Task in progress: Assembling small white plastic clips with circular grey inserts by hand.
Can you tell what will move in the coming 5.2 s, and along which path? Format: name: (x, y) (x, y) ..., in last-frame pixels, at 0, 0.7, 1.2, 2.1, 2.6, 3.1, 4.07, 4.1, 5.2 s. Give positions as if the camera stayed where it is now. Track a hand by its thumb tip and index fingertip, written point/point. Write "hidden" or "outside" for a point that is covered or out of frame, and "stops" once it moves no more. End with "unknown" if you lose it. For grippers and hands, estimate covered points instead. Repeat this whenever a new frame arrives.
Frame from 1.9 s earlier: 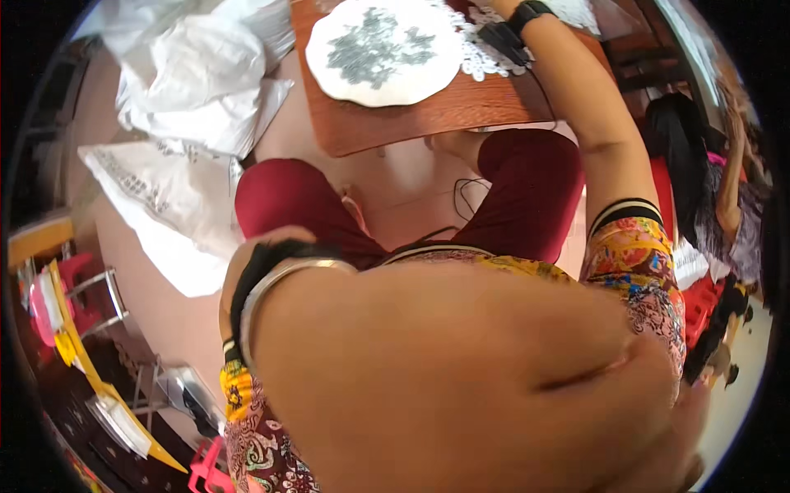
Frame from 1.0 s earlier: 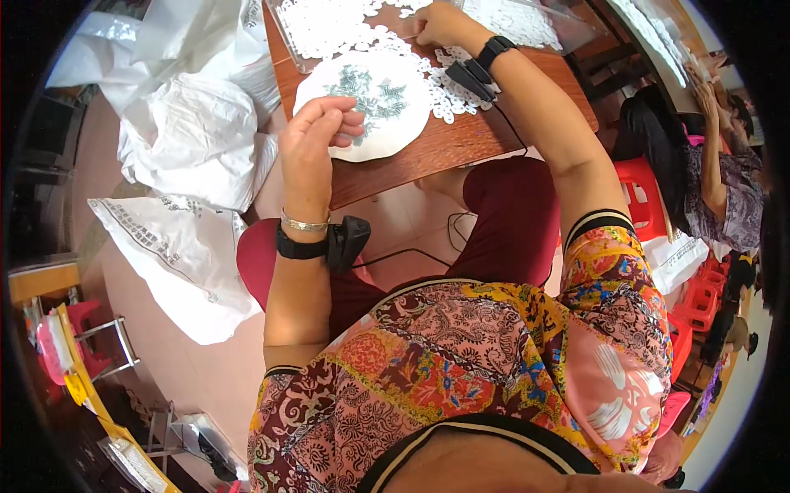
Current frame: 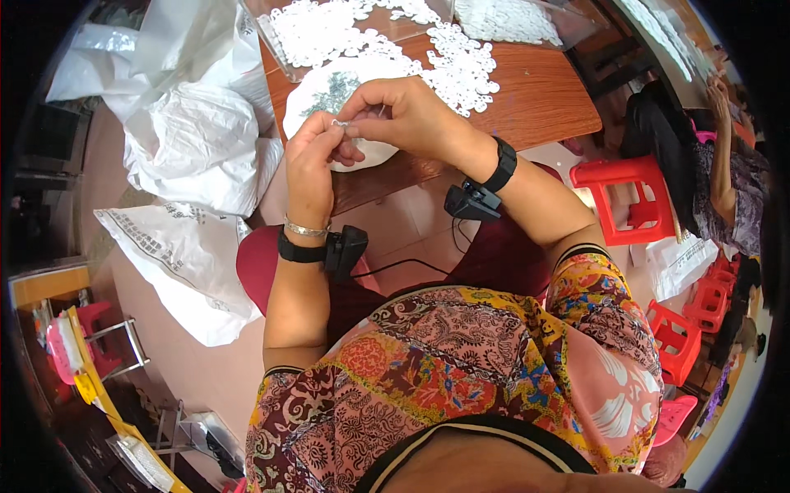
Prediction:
small white plastic clip base: (341, 123) (304, 122) (305, 121) (349, 121) (351, 123) (354, 123) (355, 121) (355, 121) (336, 120)
left hand: (335, 125)/(346, 135) (298, 126)/(307, 135) (302, 124)/(310, 132) (350, 125)/(357, 135) (351, 129)/(356, 140) (353, 130)/(358, 140) (355, 128)/(356, 138) (354, 129)/(356, 138) (333, 125)/(340, 136)
right hand: (353, 127)/(348, 119) (442, 90)/(439, 78) (385, 106)/(382, 102) (364, 104)/(365, 111) (365, 113)/(368, 117) (367, 115)/(372, 116) (367, 119)/(374, 119) (366, 118)/(374, 118) (432, 52)/(431, 50)

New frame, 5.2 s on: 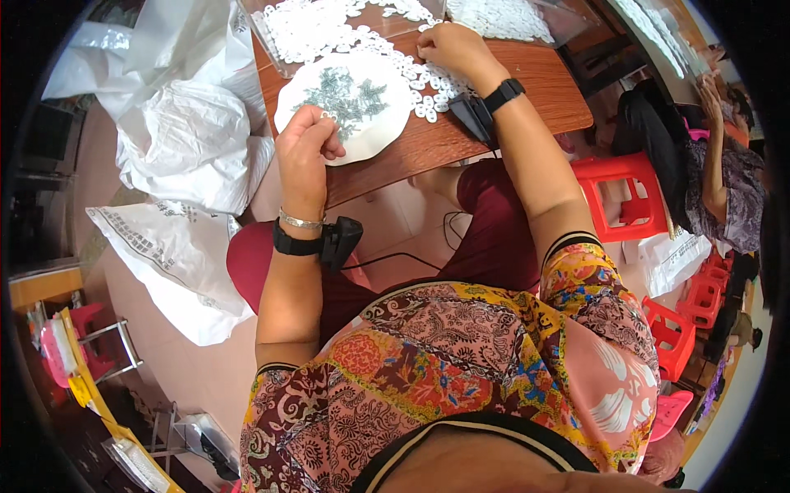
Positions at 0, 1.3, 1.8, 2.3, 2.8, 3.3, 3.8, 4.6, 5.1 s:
small white plastic clip cover: hidden (341, 97) (341, 100) (342, 105) (339, 99) (339, 97) (338, 101) (338, 112) (341, 117)
left hand: (323, 120)/(331, 131) (322, 115)/(339, 118) (317, 115)/(332, 118) (325, 116)/(338, 117) (325, 117)/(333, 125) (334, 120)/(338, 129) (336, 122)/(341, 132) (329, 116)/(339, 130) (327, 113)/(344, 122)
right hand: (423, 49)/(422, 47) (352, 101)/(334, 91) (350, 104)/(332, 94) (347, 100)/(345, 96) (350, 99)/(339, 93) (349, 98)/(339, 92) (348, 100)/(338, 94) (345, 123)/(337, 104) (342, 126)/(329, 105)

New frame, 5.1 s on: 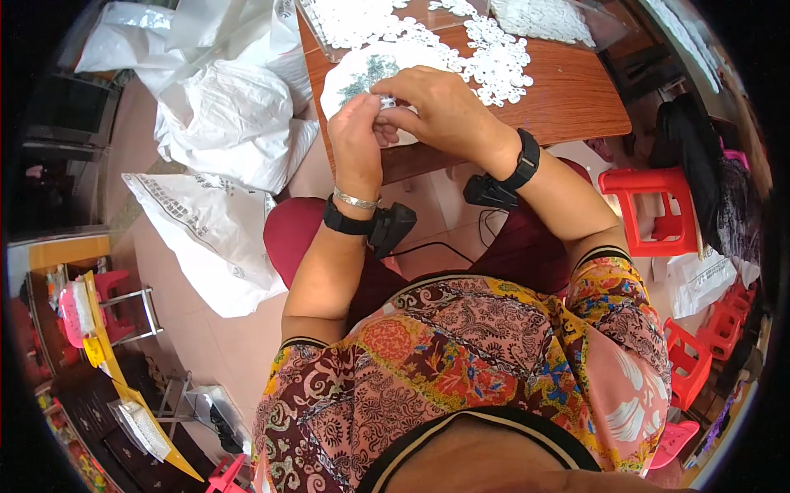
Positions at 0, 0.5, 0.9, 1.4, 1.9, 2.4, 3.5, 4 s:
small white plastic clip base: hidden hidden hidden hidden hidden (383, 100) (348, 93) (347, 92)
left hand: (373, 96)/(390, 106) (374, 100)/(392, 113) (354, 97)/(373, 100) (353, 98)/(372, 103) (359, 97)/(379, 103) (372, 102)/(390, 111) (344, 96)/(350, 101) (341, 95)/(347, 100)
right hand: (388, 110)/(376, 89) (389, 111)/(385, 100) outside (476, 44)/(473, 40) (442, 43)/(441, 41) (398, 101)/(386, 94) (407, 86)/(405, 84) (403, 96)/(403, 94)

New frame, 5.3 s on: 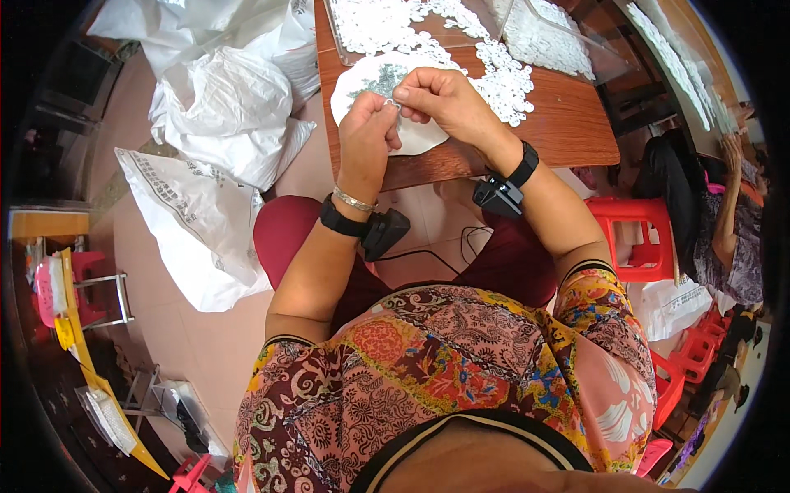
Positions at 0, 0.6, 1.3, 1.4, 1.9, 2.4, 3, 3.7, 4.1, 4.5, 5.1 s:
small white plastic clip base: (391, 104) (395, 107) (390, 101) (395, 104) (397, 109) (392, 110) (397, 111) (402, 112) (393, 108) (371, 102) (380, 102)
left hand: (391, 106)/(392, 118) (393, 110)/(397, 121) (390, 112)/(393, 123) (394, 114)/(396, 127) (398, 114)/(398, 127) (395, 118)/(395, 130) (395, 118)/(394, 130) (398, 116)/(397, 127) (389, 113)/(392, 123) (372, 105)/(375, 114) (377, 106)/(384, 115)
right hand: (397, 92)/(400, 102) (400, 98)/(407, 110) (398, 100)/(408, 109) (402, 104)/(416, 114) (405, 108)/(412, 113) (401, 109)/(408, 114) (406, 113)/(408, 114) (408, 105)/(411, 110) (408, 94)/(410, 94) (485, 80)/(481, 75) (478, 63)/(476, 58)

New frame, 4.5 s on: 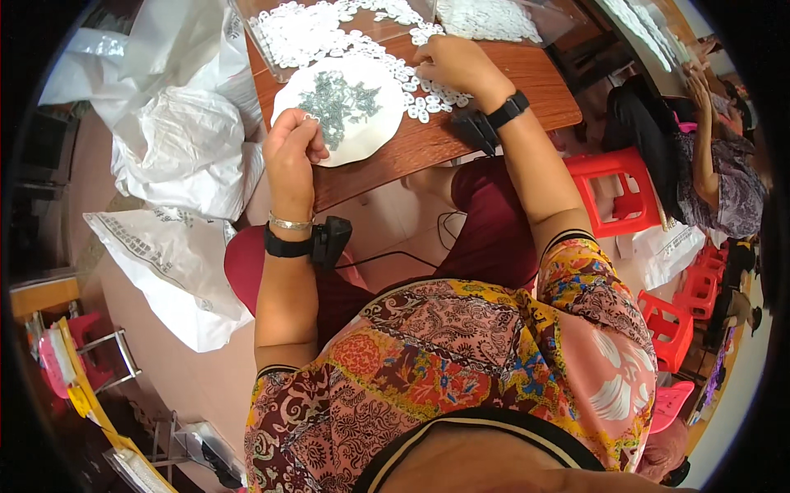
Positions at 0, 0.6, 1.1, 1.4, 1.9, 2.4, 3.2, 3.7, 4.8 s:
small white plastic clip base: (307, 117) (316, 115) (340, 108) (328, 108) (328, 108) (332, 111) stops
small white plastic clip cover: hidden (417, 45) (348, 98) (339, 101) (338, 99) (336, 102) (340, 95) (337, 98) (337, 102)
left hand: (309, 120)/(314, 128) (314, 120)/(323, 127) (334, 112)/(349, 116) (322, 113)/(338, 115) (323, 112)/(339, 114) (328, 114)/(342, 117) (327, 115)/(336, 123) (331, 118)/(338, 128) (336, 120)/(341, 131)
right hand: (424, 65)/(420, 61) (413, 50)/(411, 45) (353, 93)/(341, 92) (349, 105)/(333, 95) (350, 103)/(335, 92) (344, 102)/(338, 95) (352, 91)/(340, 86) (348, 98)/(338, 91) (350, 104)/(341, 95)

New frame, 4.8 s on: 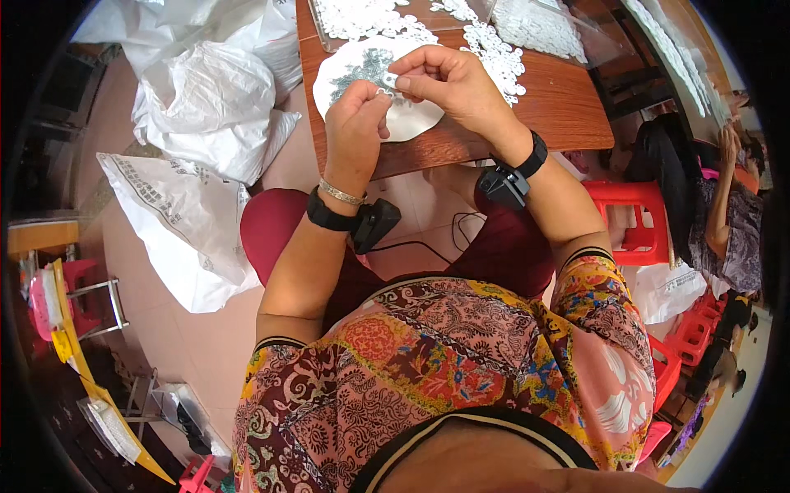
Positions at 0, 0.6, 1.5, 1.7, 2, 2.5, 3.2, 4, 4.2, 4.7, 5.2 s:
small white plastic clip base: (383, 90) (384, 89) (389, 96) (384, 99) (403, 65) hidden hidden hidden hidden hidden hidden
small white plastic clip cover: (389, 79) (387, 86) (390, 94) (385, 98) (404, 64) hidden hidden hidden hidden hidden hidden
left hand: (383, 96)/(386, 109) (378, 95)/(387, 106) (376, 89)/(391, 100) (372, 94)/(387, 107) (364, 88)/(385, 98) (347, 85)/(364, 90) (342, 83)/(360, 88) (345, 83)/(361, 89) (351, 84)/(366, 91) (348, 84)/(366, 90) (355, 86)/(372, 93)
right hand: (402, 84)/(393, 73) (393, 99)/(386, 82) (391, 103)/(383, 87) (387, 103)/(379, 91) (410, 68)/(407, 49) outside (447, 12)/(443, 11) (472, 30)/(472, 29) (465, 38)/(459, 37) (456, 45)/(453, 45) (456, 65)/(457, 57)

